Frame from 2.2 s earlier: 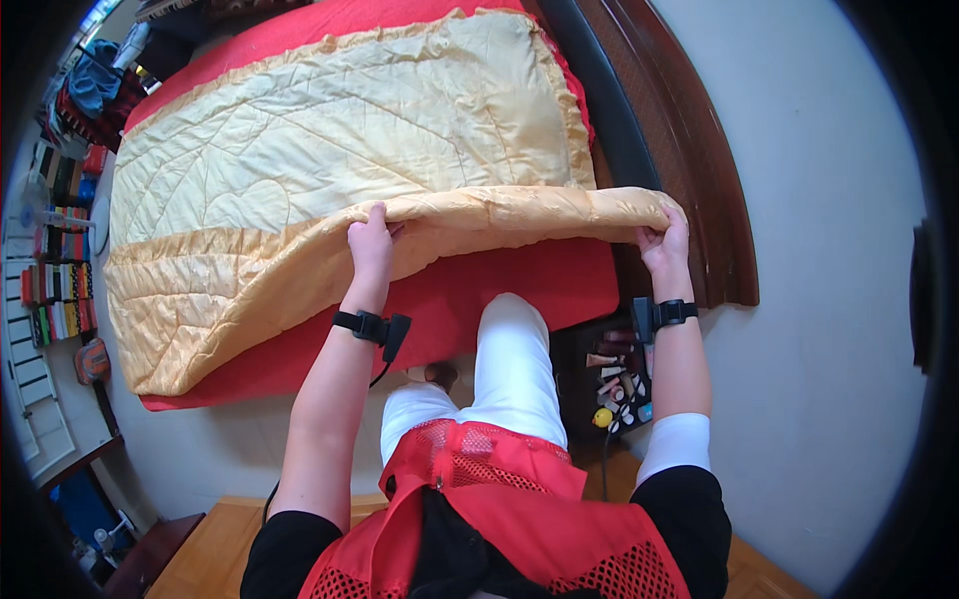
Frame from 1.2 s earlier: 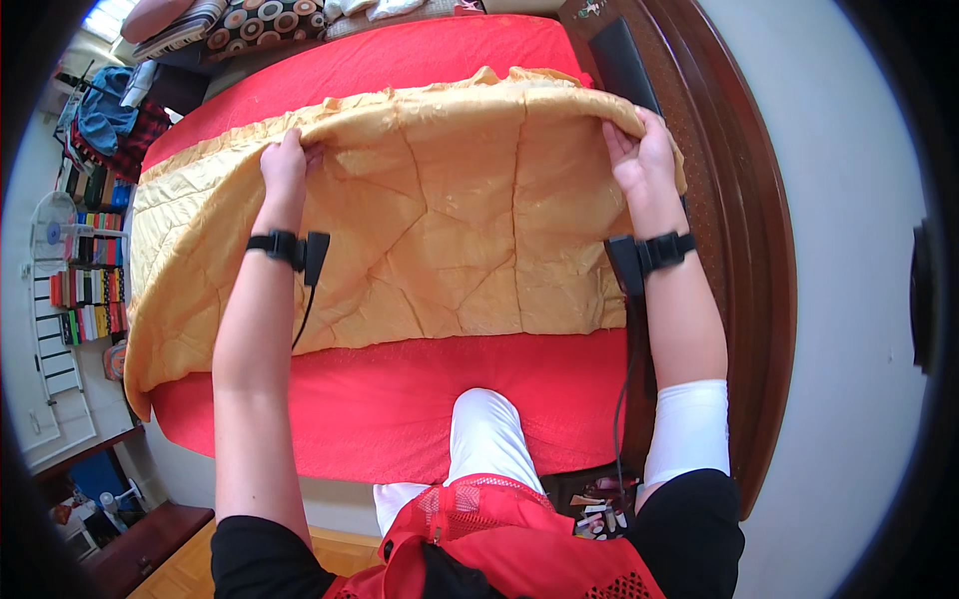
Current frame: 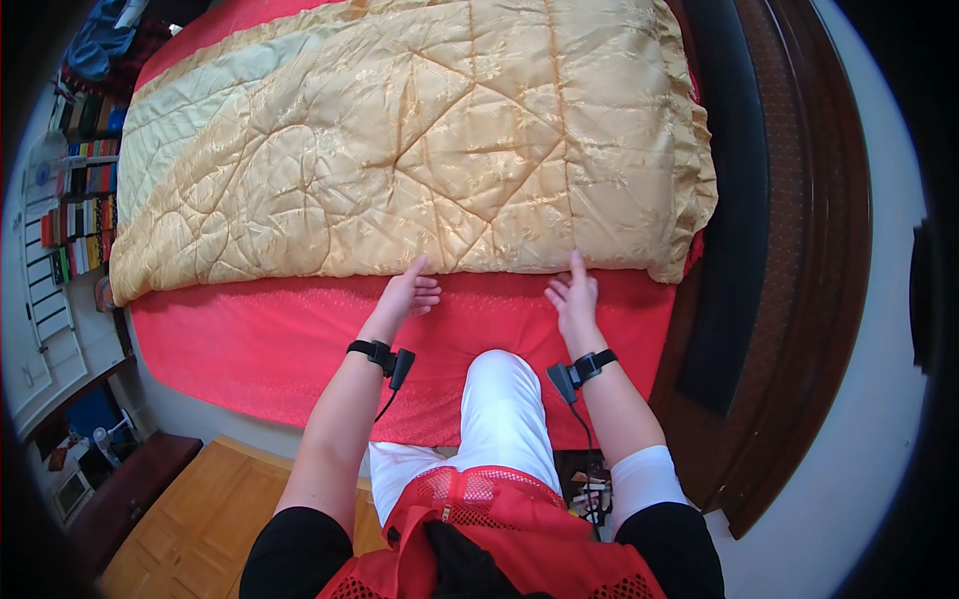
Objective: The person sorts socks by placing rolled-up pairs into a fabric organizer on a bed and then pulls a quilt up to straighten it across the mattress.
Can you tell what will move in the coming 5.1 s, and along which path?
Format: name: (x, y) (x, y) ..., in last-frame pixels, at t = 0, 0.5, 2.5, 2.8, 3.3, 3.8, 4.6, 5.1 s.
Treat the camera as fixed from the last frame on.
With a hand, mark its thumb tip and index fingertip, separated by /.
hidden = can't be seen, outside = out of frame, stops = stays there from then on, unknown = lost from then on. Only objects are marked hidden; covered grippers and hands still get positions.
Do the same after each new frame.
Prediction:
golden yellow quilt: (382, 150) (342, 165) (318, 172) (281, 179) (344, 138) (344, 138) (163, 210) (136, 227)
left hand: (426, 257)/(433, 275) (379, 231)/(372, 223) (318, 250)/(328, 251) (271, 250)/(287, 253) (211, 258)/(225, 260) (158, 264)/(172, 262) (132, 265)/(144, 261) (120, 267)/(123, 262)
right hand: (576, 249)/(571, 263) (638, 235)/(642, 230) (485, 270)/(486, 272) (377, 265)/(385, 265) (297, 262)/(305, 261) (235, 246)/(243, 246) (168, 247)/(178, 243) (154, 249)/(162, 239)

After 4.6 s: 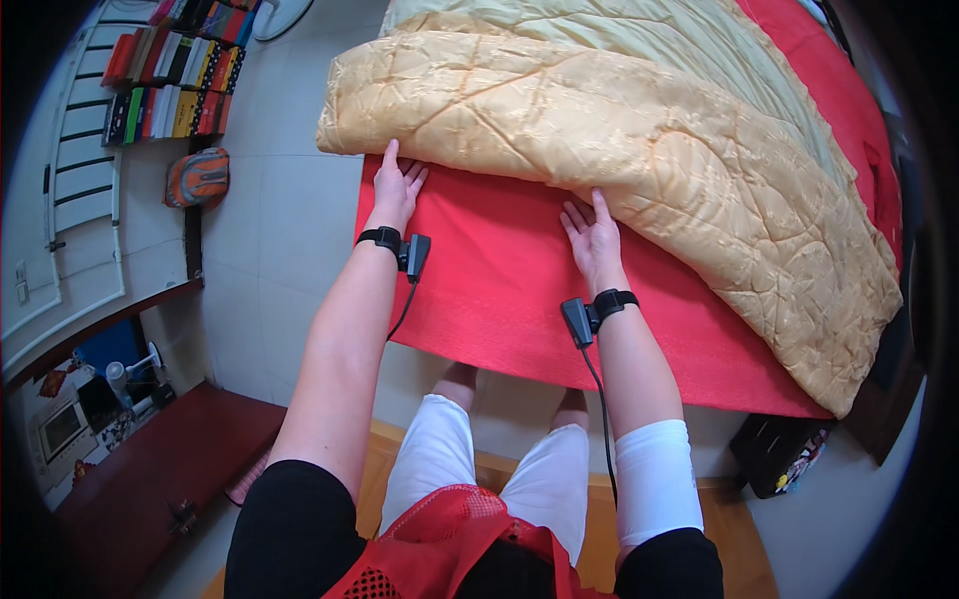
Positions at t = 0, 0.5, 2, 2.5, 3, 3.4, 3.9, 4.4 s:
golden yellow quilt: (637, 135) (586, 107) (563, 193) (528, 176) (523, 171) (431, 121) (488, 100) (512, 24)
left hand: (391, 136)/(399, 143) (365, 122)/(361, 116) (299, 269)/(299, 262) (342, 223)/(345, 177) (312, 203)/(327, 185) (296, 159)/(317, 142) (300, 149)/(316, 139) (294, 60)/(309, 49)
right hand: (596, 187)/(588, 186) (589, 173)/(592, 166) (475, 316)/(482, 326) (379, 305)/(406, 309) (379, 307)/(412, 325) (315, 239)/(338, 250) (359, 144)/(363, 132) (337, 30)/(335, 23)

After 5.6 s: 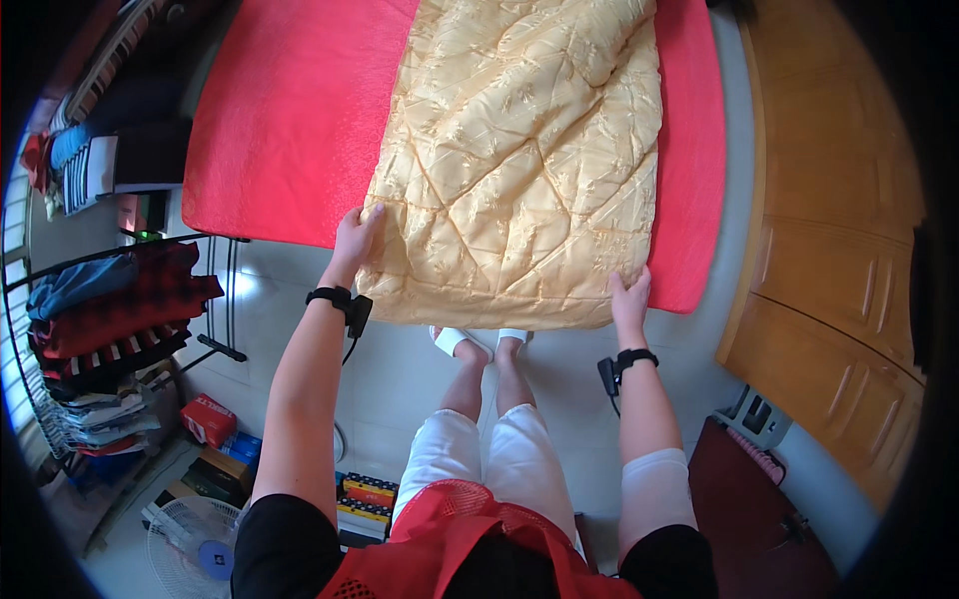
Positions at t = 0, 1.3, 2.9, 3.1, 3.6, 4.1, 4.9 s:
golden yellow quilt: (524, 97) (509, 69) (531, 17) (531, 17) (531, 12) outside (512, 3)
left hand: (370, 205)/(365, 211) (365, 219)/(346, 217) (419, 4)/(416, 11) outside outside outside outside
right hand: (604, 270)/(630, 257) (611, 276)/(627, 266) (420, 42)/(430, 50) (408, 33)/(429, 38) (451, 35)/(469, 20) (386, 22)/(401, 5) (407, 58)/(423, 46)

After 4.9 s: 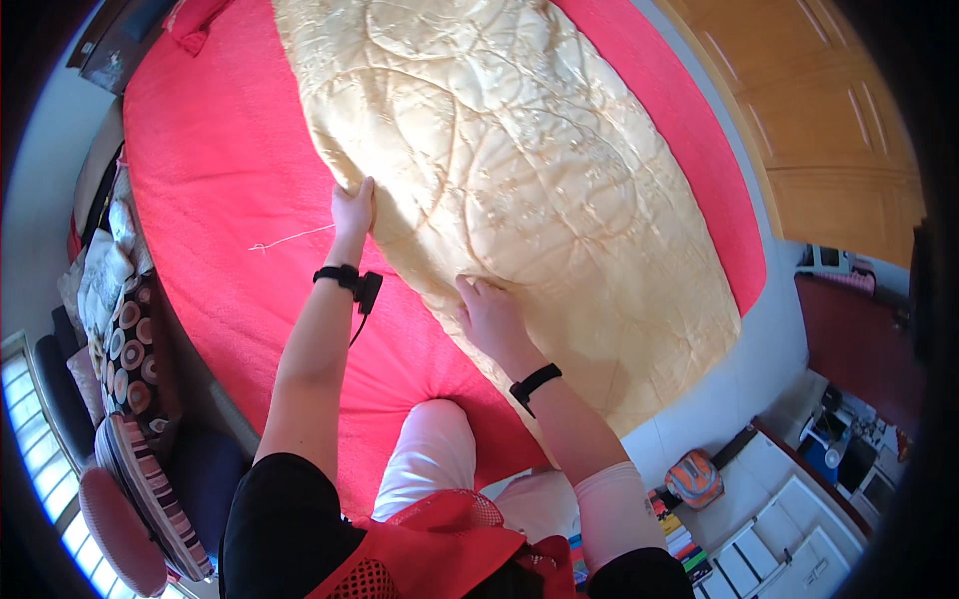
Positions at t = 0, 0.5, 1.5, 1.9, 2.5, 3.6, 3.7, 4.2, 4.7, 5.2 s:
golden yellow quilt: (487, 142) (543, 175) (557, 210) (540, 213) (549, 198) (557, 203) (553, 202) (405, 202) stops
left hand: (371, 175)/(355, 178) (440, 250)/(402, 256) (557, 390)/(521, 386) (551, 416)/(536, 403) (551, 405)/(535, 399) (704, 310)/(691, 301) (708, 296)/(695, 288) (692, 224)/(678, 223) (651, 114)/(636, 128) (561, 13)/(553, 39)
right hand: (463, 304)/(462, 278) (622, 328)/(629, 310) (657, 357)/(662, 330) (702, 302)/(719, 280) (716, 305)/(714, 295) (698, 287)/(692, 281) (697, 275)/(690, 271) (697, 215)/(680, 211) (658, 97)/(638, 93) outside

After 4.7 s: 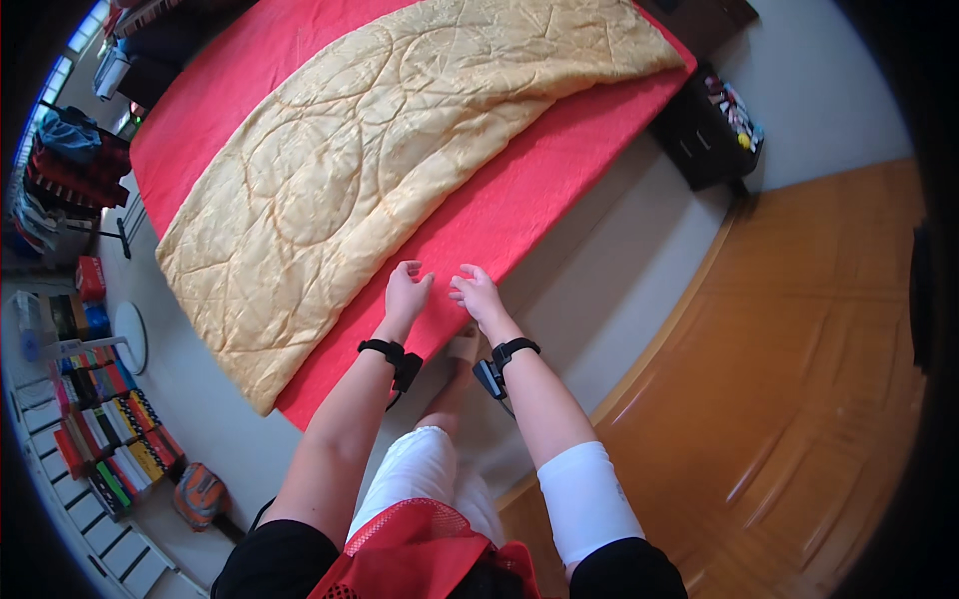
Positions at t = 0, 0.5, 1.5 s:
golden yellow quilt: (360, 150) (360, 150) (471, 81)
left hand: (432, 271)/(415, 262) (514, 167)/(494, 176) (515, 162)/(523, 165)
right hand: (452, 274)/(460, 262) (553, 140)/(547, 148) (616, 76)/(619, 87)

